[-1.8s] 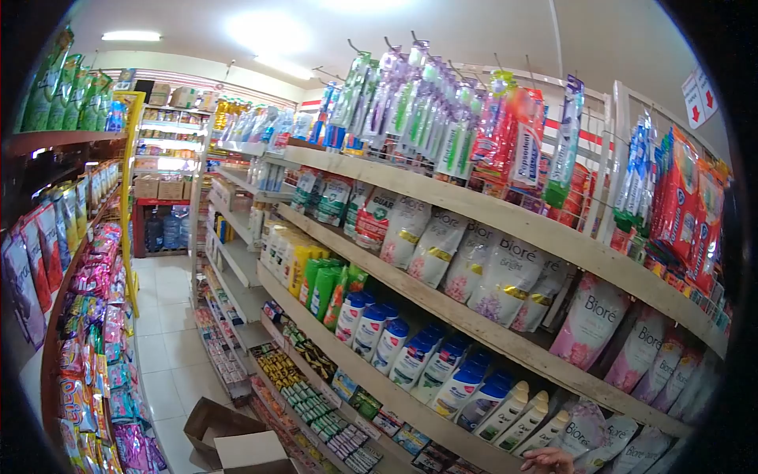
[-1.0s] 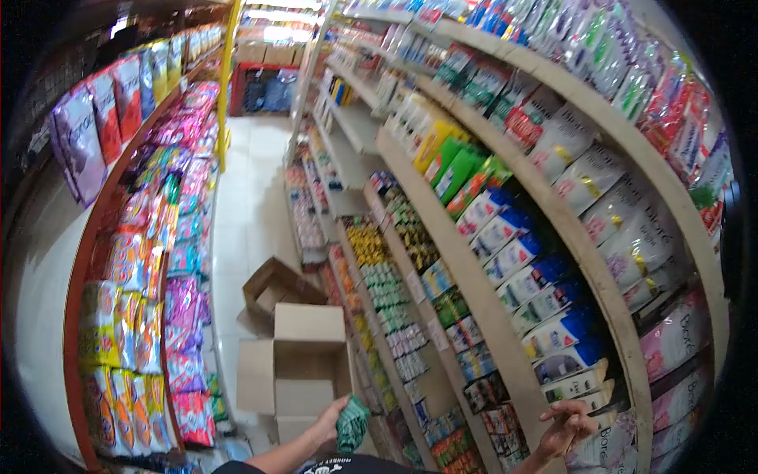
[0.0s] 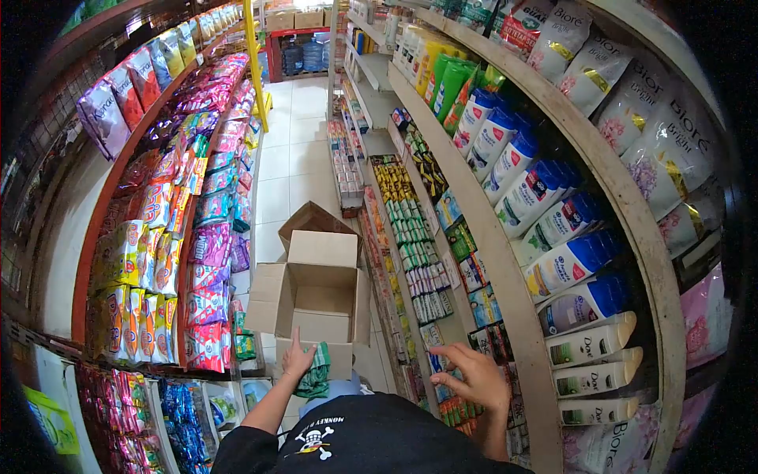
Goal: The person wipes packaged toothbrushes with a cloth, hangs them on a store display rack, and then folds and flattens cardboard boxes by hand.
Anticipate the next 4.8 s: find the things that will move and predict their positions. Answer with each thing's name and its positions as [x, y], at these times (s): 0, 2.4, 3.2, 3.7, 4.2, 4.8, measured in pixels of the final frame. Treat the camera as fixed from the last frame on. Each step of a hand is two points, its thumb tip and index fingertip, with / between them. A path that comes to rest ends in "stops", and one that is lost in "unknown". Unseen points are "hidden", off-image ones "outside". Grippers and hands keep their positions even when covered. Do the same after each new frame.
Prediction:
green striped cloth: [314, 372] hidden hidden hidden hidden [255, 152]
large Junior Special Pack cardboard box: [317, 303] [271, 193] [270, 269] [271, 237] [264, 177] [262, 117]
shallow brown cardboard box: [315, 224] [315, 224] [322, 245] [307, 188] [311, 132] [318, 69]
left hand: [316, 348]/[295, 331] [302, 206]/[299, 211] [285, 281]/[284, 287] [280, 250]/[280, 256] unknown
right hand: [433, 378]/[436, 350] [342, 235]/[347, 232] [347, 262]/[352, 266] [330, 198]/[331, 202] unknown

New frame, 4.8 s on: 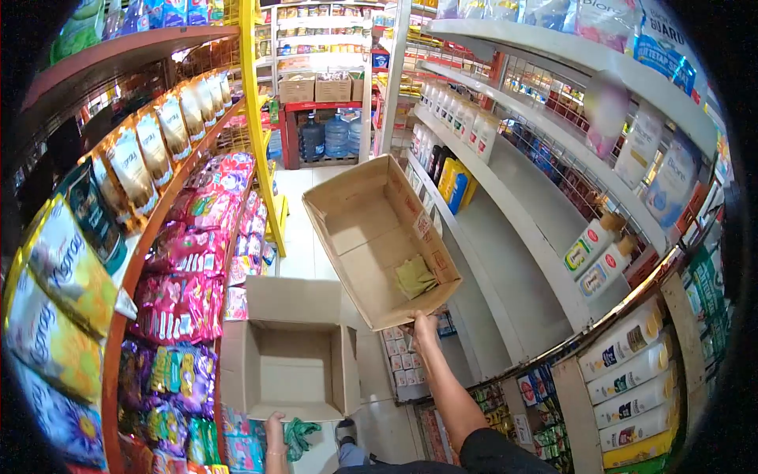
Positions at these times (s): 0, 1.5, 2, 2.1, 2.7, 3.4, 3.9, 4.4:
green striped cloth: [298, 436] [335, 410] hidden hidden hidden hidden hidden hidden
large Junior Special Pack cardboard box: [293, 361] [349, 320] [425, 364] [448, 376] [468, 438] outside hidden hidden
shallow brown cardboard box: [381, 242] [343, 422] hidden hidden hidden hidden hidden hidden
left hand: [282, 414]/[282, 412] [316, 380]/[320, 374] [416, 401]/[415, 396] [442, 404]/[439, 400] [499, 457]/[493, 449] outside unknown
right hand: [412, 313]/[411, 309] [351, 428]/[348, 431] [434, 442]/[434, 428] [453, 456]/[458, 432] outside/[442, 472] outside unknown

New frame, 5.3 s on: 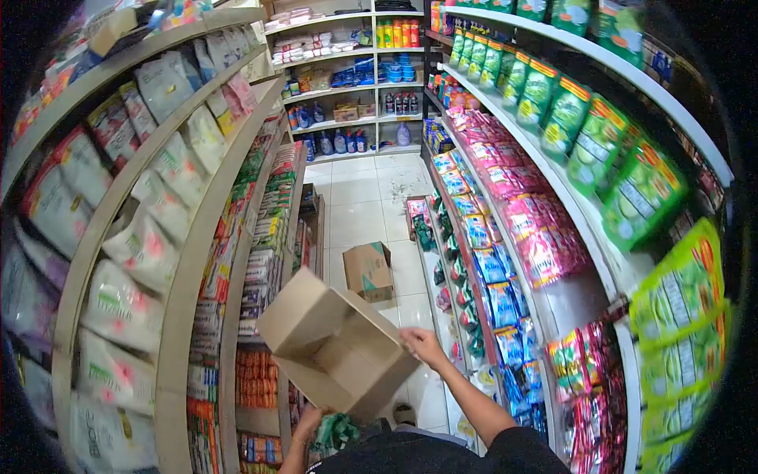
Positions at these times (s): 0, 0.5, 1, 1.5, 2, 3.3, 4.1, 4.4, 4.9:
green striped cloth: [335, 433] [300, 347] hidden hidden hidden [329, 186] [345, 151] [344, 151] [322, 83]
large Junior Special Pack cardboard box: [340, 350] [343, 291] [337, 259] [336, 250] [337, 243] [341, 155] [341, 130] [337, 130] [333, 82]
cardboard box with teal hijab print: [368, 271] [368, 271] [368, 271] [368, 277] [376, 279] [395, 112] [400, 109] [396, 106] [371, 103]
left hand: [330, 409]/[329, 407] [303, 326]/[302, 327] [311, 275]/[304, 284] [318, 260]/[313, 270] [320, 253]/[316, 262] [328, 171]/[326, 180] [341, 141]/[338, 149] [338, 141]/[337, 148] [317, 79]/[320, 82]
right hand: [403, 340]/[403, 331] [403, 307]/[403, 309] [394, 251]/[397, 251] [351, 246]/[349, 241] [365, 251]/[364, 249] [394, 98]/[396, 100] [402, 83]/[404, 84] [395, 80]/[396, 81] [374, 78]/[375, 79]

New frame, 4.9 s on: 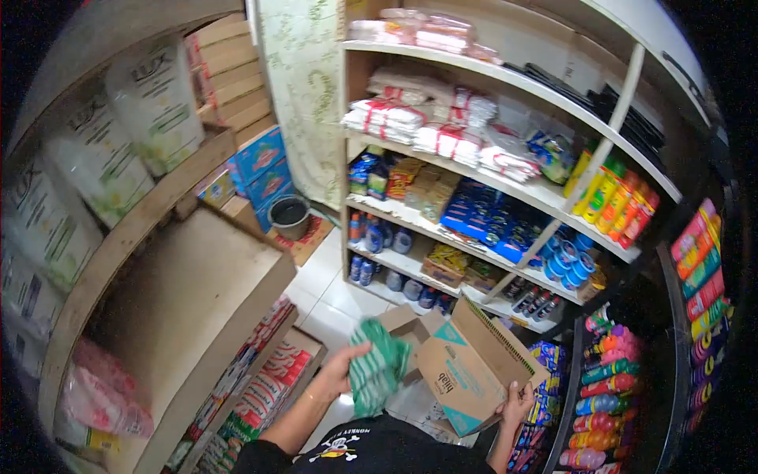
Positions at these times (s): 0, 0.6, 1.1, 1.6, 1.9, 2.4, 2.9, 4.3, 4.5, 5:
green striped cloth: [377, 365] [191, 273] [193, 309] [215, 321] [194, 297] [174, 269] [245, 262] stops
cardboard box with teal hijab print: [476, 367] [467, 377] [457, 389] [434, 353] [435, 322] [434, 335] [471, 341] [448, 377] [449, 378] [438, 390]
left hand: [367, 347]/[379, 343] [166, 291]/[173, 272] [155, 324]/[170, 299] [165, 329]/[178, 304] [153, 313]/[164, 290] [165, 280]/[151, 275] [364, 321]/[353, 258] [414, 366]/[408, 304] [413, 366]/[412, 304] [399, 363]/[411, 304]
right hand: [515, 382]/[515, 388] [502, 385]/[502, 385] [478, 388]/[479, 396] [449, 348]/[448, 356] [445, 328]/[442, 334] [479, 347]/[476, 350] [541, 367]/[535, 358] [502, 398]/[495, 395] [515, 407]/[527, 397] [474, 433]/[485, 426]

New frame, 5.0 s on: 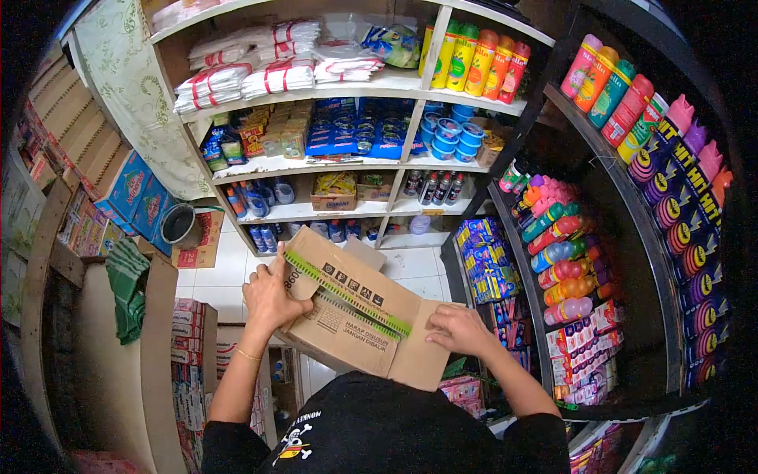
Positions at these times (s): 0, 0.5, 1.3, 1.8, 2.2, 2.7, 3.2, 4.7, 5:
cardboard box with teal hijab print: [355, 314] [354, 319] [353, 319] [360, 328] [356, 330] [371, 338] [393, 343] [397, 373] [362, 387]
left hand: [306, 305]/[283, 241] [294, 311]/[282, 281] [273, 329]/[281, 326] [281, 339]/[288, 335] [278, 344]/[264, 312] [306, 313]/[309, 299] [335, 327]/[348, 320] [374, 413]/[400, 384] [331, 391]/[311, 369]
right hand: [428, 339]/[436, 327] [419, 300]/[427, 300] [405, 300]/[416, 299] [374, 352]/[374, 327] [376, 375]/[376, 367] [378, 381]/[376, 374] [394, 383]/[390, 376] [366, 374]/[359, 369] [381, 404]/[368, 393]

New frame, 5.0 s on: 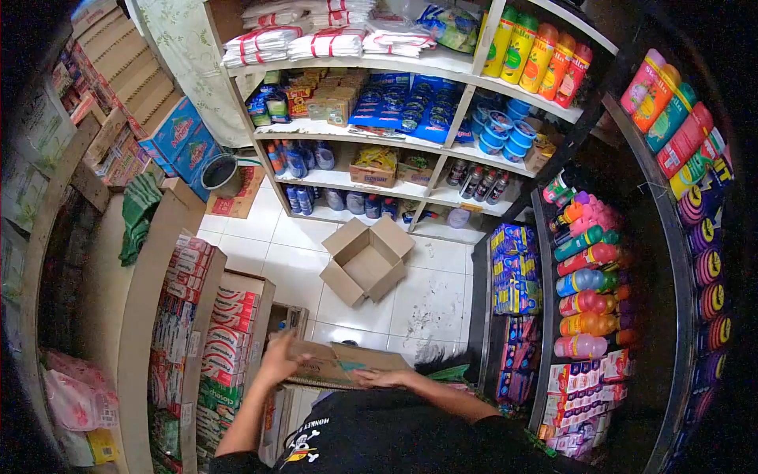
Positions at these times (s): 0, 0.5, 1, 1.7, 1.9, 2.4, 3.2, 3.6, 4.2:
large Junior Special Pack cardboard box: [367, 260] [367, 260] [367, 260] [367, 258] [369, 261] [408, 275] [377, 200] [375, 180] [372, 156]
cardboard box with teal hijab print: [343, 365] [330, 323] [292, 223] [290, 232] [293, 233] [310, 249] [312, 231] stops
left hand: [308, 359]/[296, 332] [306, 333]/[301, 313] [277, 249]/[255, 231] [287, 248]/[265, 252] [290, 247]/[266, 250] [298, 264]/[286, 266] [337, 194]/[327, 179] [329, 174]/[311, 149] [302, 162]/[305, 143]
right hand: [358, 388]/[352, 373] [352, 361]/[344, 343] [351, 285]/[355, 276] [376, 276]/[375, 273] [378, 285]/[377, 283] [410, 281]/[415, 277] [437, 209]/[432, 208] [441, 193]/[432, 191] [455, 160]/[440, 161]

